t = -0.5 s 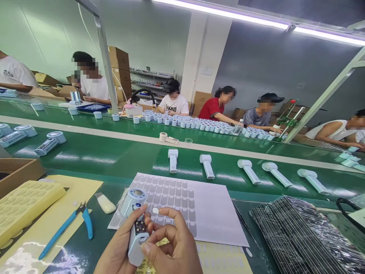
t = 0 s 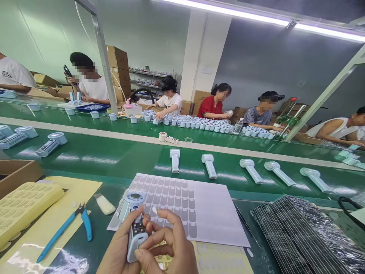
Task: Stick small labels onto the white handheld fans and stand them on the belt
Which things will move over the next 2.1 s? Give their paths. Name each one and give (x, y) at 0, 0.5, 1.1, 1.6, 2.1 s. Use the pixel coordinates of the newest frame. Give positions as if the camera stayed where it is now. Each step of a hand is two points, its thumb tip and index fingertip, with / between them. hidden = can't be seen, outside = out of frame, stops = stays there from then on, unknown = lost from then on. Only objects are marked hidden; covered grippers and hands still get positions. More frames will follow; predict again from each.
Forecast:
white handheld fan: (136, 224) (143, 237) (145, 243) (148, 238) (147, 225)
small white oval label: (155, 210) (174, 207) hidden hidden hidden
grey label: (135, 248) outside hidden hidden hidden
left hand: (145, 209)/(142, 215) (157, 229)/(152, 231) (161, 256)/(157, 241) (150, 219)/(154, 223) (147, 209)/(152, 209)
right hand: (136, 262)/(152, 215) (171, 231)/(175, 211) outside (153, 267)/(159, 270) (150, 251)/(153, 251)

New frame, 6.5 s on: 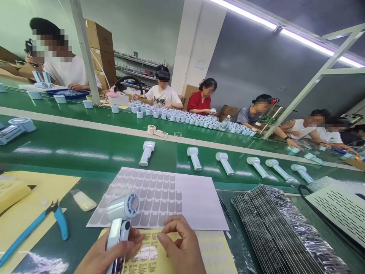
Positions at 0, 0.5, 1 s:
right hand: (157, 232)/(160, 236) (157, 232)/(160, 239) (136, 251)/(140, 249)

